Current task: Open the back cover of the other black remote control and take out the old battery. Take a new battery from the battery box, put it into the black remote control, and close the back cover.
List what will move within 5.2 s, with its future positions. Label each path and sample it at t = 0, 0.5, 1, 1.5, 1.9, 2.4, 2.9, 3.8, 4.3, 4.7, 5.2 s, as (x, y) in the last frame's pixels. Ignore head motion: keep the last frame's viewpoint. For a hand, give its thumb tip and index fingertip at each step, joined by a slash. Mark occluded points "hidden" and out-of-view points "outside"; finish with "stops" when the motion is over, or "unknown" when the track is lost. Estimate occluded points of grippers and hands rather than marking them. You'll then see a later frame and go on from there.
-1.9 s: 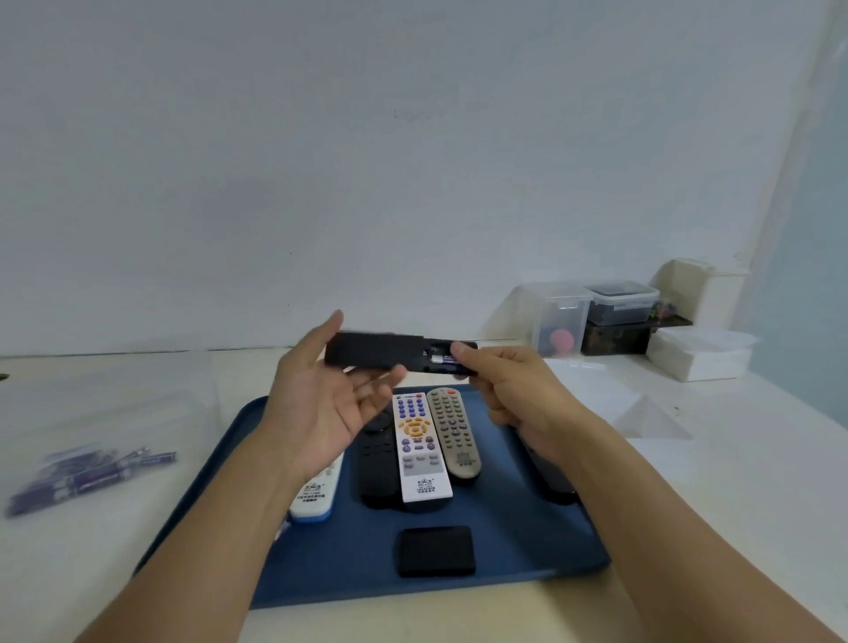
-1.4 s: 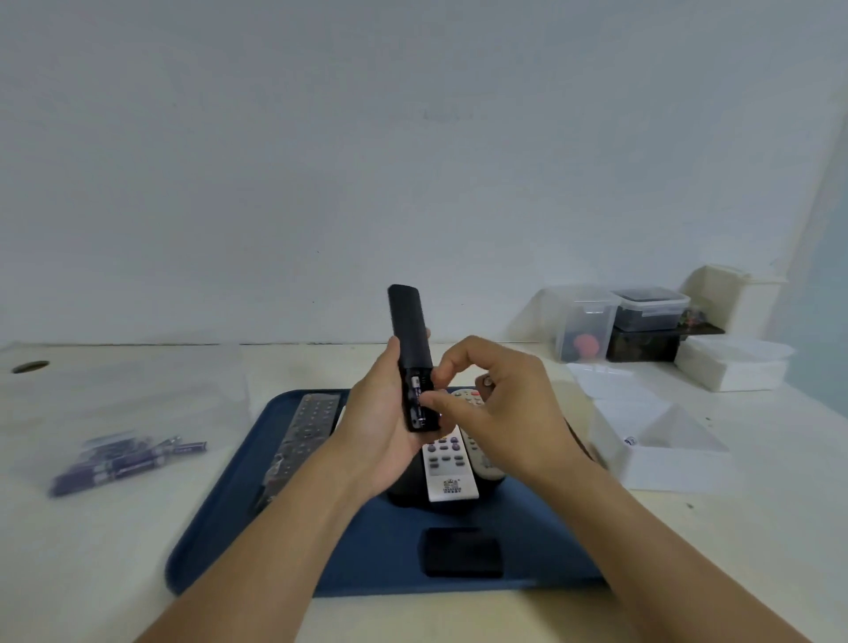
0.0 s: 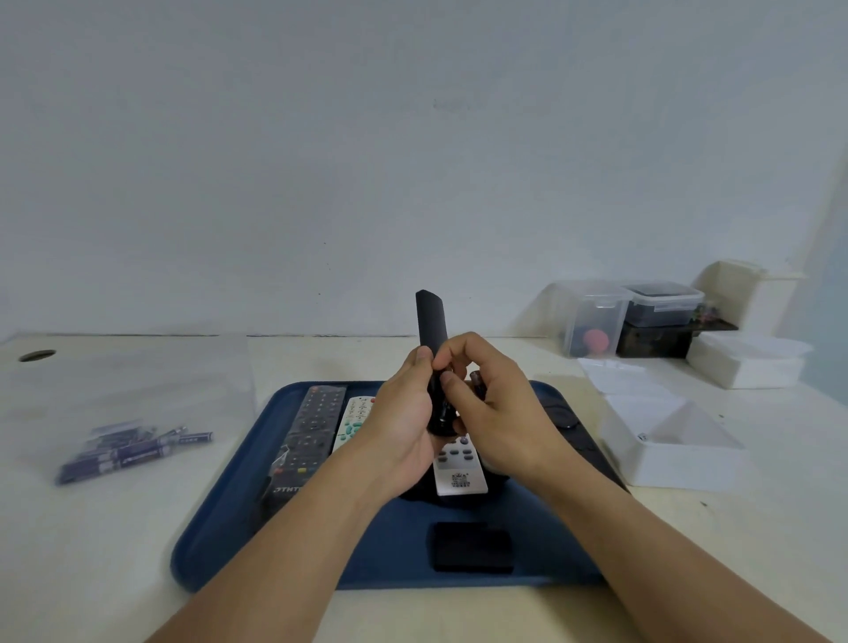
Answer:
slim black remote control: (436, 361) (433, 360) (456, 369) (419, 343) (50, 320) (4, 396) (3, 390) (6, 393) (11, 394) (174, 350) (389, 357)
clear plastic battery box with lid: (143, 411) (143, 411) (143, 411) (143, 411) (143, 411) (135, 403) (131, 395) (155, 386) (147, 398) stops
purple battery: hidden hidden hidden hidden hidden hidden (139, 426) (150, 387) (156, 362) (274, 372) (431, 363)
purple battery: hidden hidden hidden hidden hidden hidden (168, 430) (161, 428) (181, 390) (302, 400) (446, 372)
left hand: (427, 350)/(458, 359) (422, 349)/(461, 347) (450, 353)/(476, 364) (448, 353)/(448, 345) (108, 365)/(91, 337) (69, 427)/(46, 411) (52, 459)/(38, 376) (59, 462)/(39, 376) (76, 409)/(48, 384) (230, 355)/(220, 373) (426, 363)/(434, 363)
right hand: (446, 372)/(434, 370) (452, 368)/(454, 371) (651, 376)/(636, 399) (543, 366)/(527, 368) (251, 390)/(220, 393) (177, 423)/(190, 354) (183, 421)/(179, 403) (179, 420)/(187, 423) (178, 378)/(169, 386) (298, 382)/(291, 389) (446, 346)/(439, 347)

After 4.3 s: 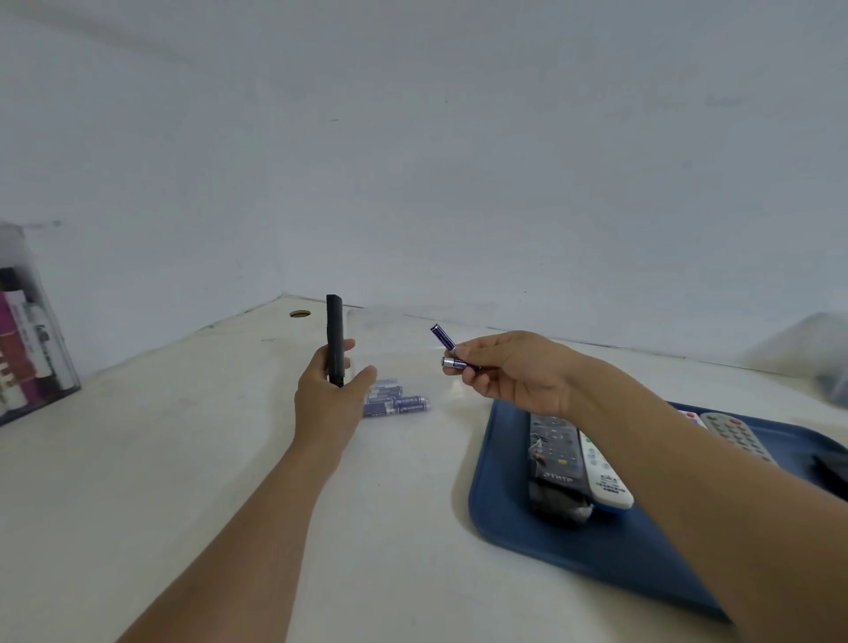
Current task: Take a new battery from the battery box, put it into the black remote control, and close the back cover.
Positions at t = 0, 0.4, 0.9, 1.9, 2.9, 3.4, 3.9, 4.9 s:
slim black remote control: (335, 343) (477, 331) (657, 369) (679, 359) (647, 351) (644, 353) (655, 356) (665, 362)
purple battery: (443, 337) (556, 365) (718, 386) (708, 418) (665, 404) (670, 389) (678, 392) (672, 404)
purple battery: (458, 365) (579, 396) (734, 398) hidden (736, 398) (694, 394) (704, 393) (686, 414)
left hand: (371, 363)/(355, 340) (522, 343)/(508, 357) (703, 383)/(708, 385) (704, 362)/(727, 382) (663, 362)/(675, 350) (686, 404)/(686, 356) (698, 400)/(699, 355) (686, 392)/(691, 376)
right hand: (456, 354)/(447, 359) (575, 378)/(564, 383) (736, 369)/(723, 369) (702, 391)/(697, 398) (728, 390)/(720, 360) (706, 405)/(692, 412) (703, 408)/(707, 393) (762, 593)/(786, 584)

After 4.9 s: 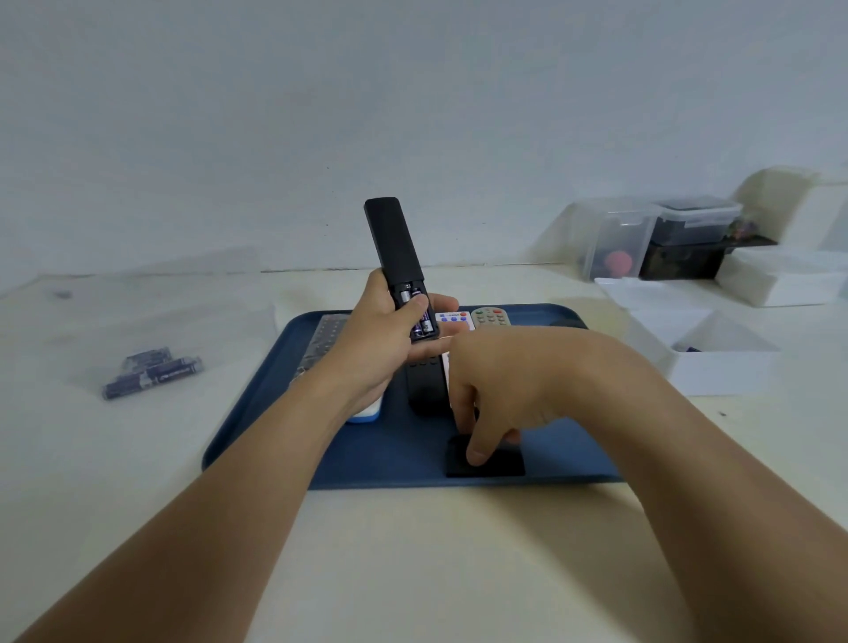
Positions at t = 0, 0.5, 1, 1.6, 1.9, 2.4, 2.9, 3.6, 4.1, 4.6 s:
slim black remote control: (400, 268) (403, 271) (396, 259) (400, 256) (410, 247) (407, 244) (414, 244) (395, 245) (396, 249) (400, 251)
black battery cover: (485, 457) (488, 459) (433, 312) (438, 311) (439, 304) (431, 300) (432, 296) (447, 289) stops
purple battery: (408, 308) (411, 313) (408, 291) hidden hidden hidden hidden hidden hidden hidden
left hand: (423, 293)/(424, 277) (423, 296)/(426, 282) (386, 254)/(443, 270) (445, 297)/(444, 261) (447, 314)/(448, 246) (437, 312)/(441, 247) (437, 321)/(440, 253) (401, 252)/(422, 230) (398, 255)/(421, 235) (423, 269)/(441, 250)
right hand: (465, 453)/(483, 440) (457, 472)/(466, 441) (432, 301)/(441, 311) (430, 287)/(436, 282) (436, 286)/(437, 290) (419, 293)/(421, 285) (415, 293)/(419, 294) (420, 296)/(440, 299) (417, 297)/(433, 298) (412, 291)/(420, 290)

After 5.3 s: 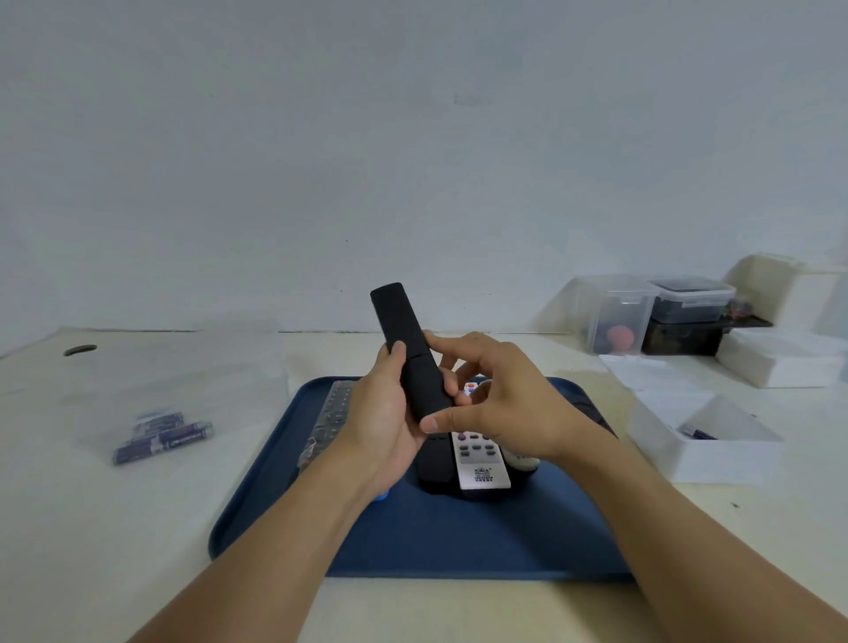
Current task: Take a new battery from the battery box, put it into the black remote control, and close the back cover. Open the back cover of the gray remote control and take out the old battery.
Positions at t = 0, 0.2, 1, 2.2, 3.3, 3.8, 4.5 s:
slim black remote control: (411, 353) (409, 355) (580, 400) (568, 463) stops
gray remote control with black back: (519, 459) (519, 459) (519, 459) (524, 383) (458, 392) (444, 361) (419, 387)
battery cover with white label: hidden hidden hidden hidden (468, 345) (451, 370) (425, 409)
left hand: (404, 340)/(439, 343) (406, 343)/(438, 348) (521, 436)/(513, 382) (522, 484)/(485, 383) (445, 373)/(469, 370) (409, 331)/(417, 338) (411, 337)/(453, 353)
right hand: (425, 426)/(422, 334) (425, 434)/(422, 343) (544, 357)/(574, 379) (505, 375)/(522, 382) (454, 366)/(458, 307) (463, 335)/(473, 347) (436, 379)/(439, 367)

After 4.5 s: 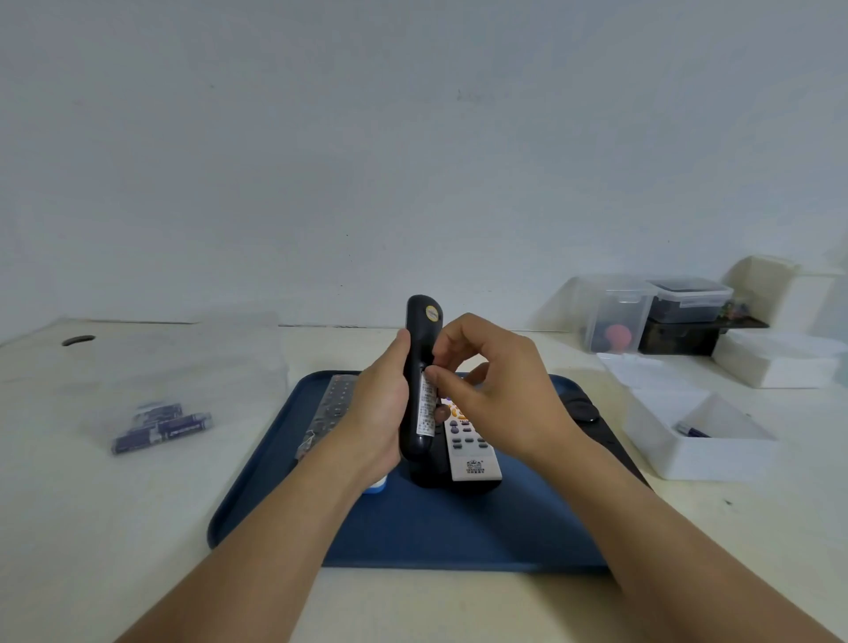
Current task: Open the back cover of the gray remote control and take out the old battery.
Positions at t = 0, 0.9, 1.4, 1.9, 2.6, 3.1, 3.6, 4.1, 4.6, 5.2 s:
gray remote control with black back: (421, 377) (409, 383) (414, 365) (428, 364) (431, 372) (427, 364) (448, 366) (416, 341) (446, 367) (447, 377)
battery cover with white label: (425, 402) (514, 390) (440, 434) (440, 434) (440, 434) (440, 434) (440, 434) (440, 434) hidden hidden
black and silver battery: hidden (407, 392) (410, 383) (424, 383) (437, 391) (494, 341) (502, 341) (510, 341) stops
black and silver battery: hidden (417, 393) (421, 383) (435, 387) (433, 382) (431, 378) (436, 389) (411, 312) (455, 339) (461, 355)
left hand: (411, 331)/(452, 348) (423, 357)/(433, 362) (424, 357)/(425, 325) (429, 332)/(454, 337) (422, 350)/(451, 330) (414, 344)/(447, 345) (441, 343)/(457, 355) (421, 334)/(434, 337) (454, 351)/(469, 358) (454, 362)/(464, 376)
right hand: (436, 373)/(439, 361) (508, 367)/(510, 352) (461, 392)/(451, 380) (439, 379)/(441, 354) (443, 366)/(444, 357) (496, 341)/(500, 335) (492, 306)/(491, 333) (431, 405)/(454, 422) (472, 333)/(473, 336) (469, 331)/(472, 335)

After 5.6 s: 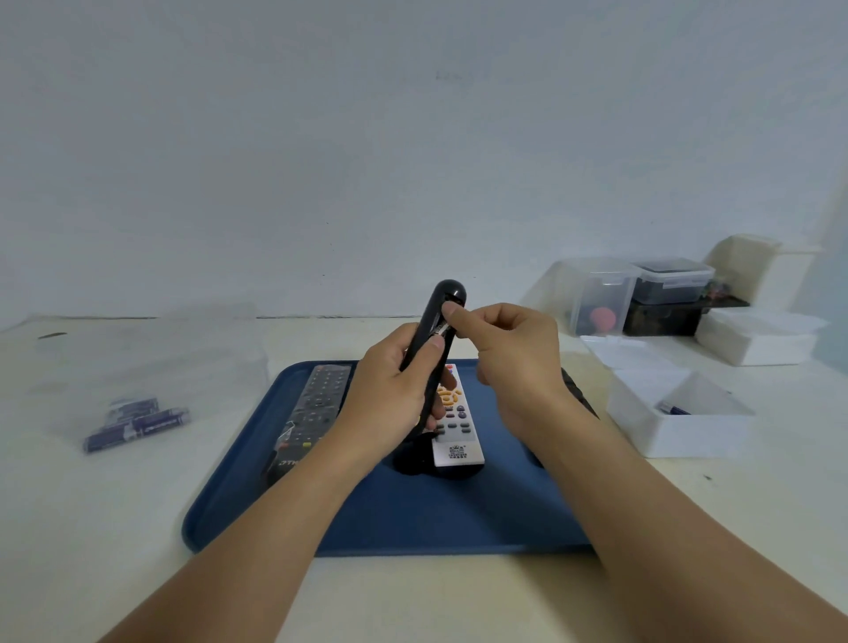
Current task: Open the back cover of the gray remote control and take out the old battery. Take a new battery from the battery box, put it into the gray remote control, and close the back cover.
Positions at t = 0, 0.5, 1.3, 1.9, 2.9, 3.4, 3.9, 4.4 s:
gray remote control with black back: (429, 351) (435, 351) (441, 353) outside (40, 387) (23, 384) (38, 383) (40, 382)
clear plastic battery box with lid: (156, 378) (156, 378) (156, 378) (156, 378) (158, 376) (158, 365) (174, 370) (172, 371)
black and silver battery: (440, 329) (460, 337) hidden hidden hidden hidden hidden hidden
left hand: (440, 333)/(455, 342) (446, 344)/(458, 345) (454, 341)/(460, 354) (64, 364)/(43, 342) (103, 426)/(94, 396) (75, 346)/(77, 400) (81, 357)/(94, 390) (81, 356)/(98, 391)
right hand: (449, 304)/(460, 329) (465, 329)/(468, 347) (619, 314)/(618, 329) (212, 389)/(191, 394) (189, 388)/(193, 381) (181, 405)/(174, 385) (188, 406)/(181, 404) (148, 414)/(171, 411)

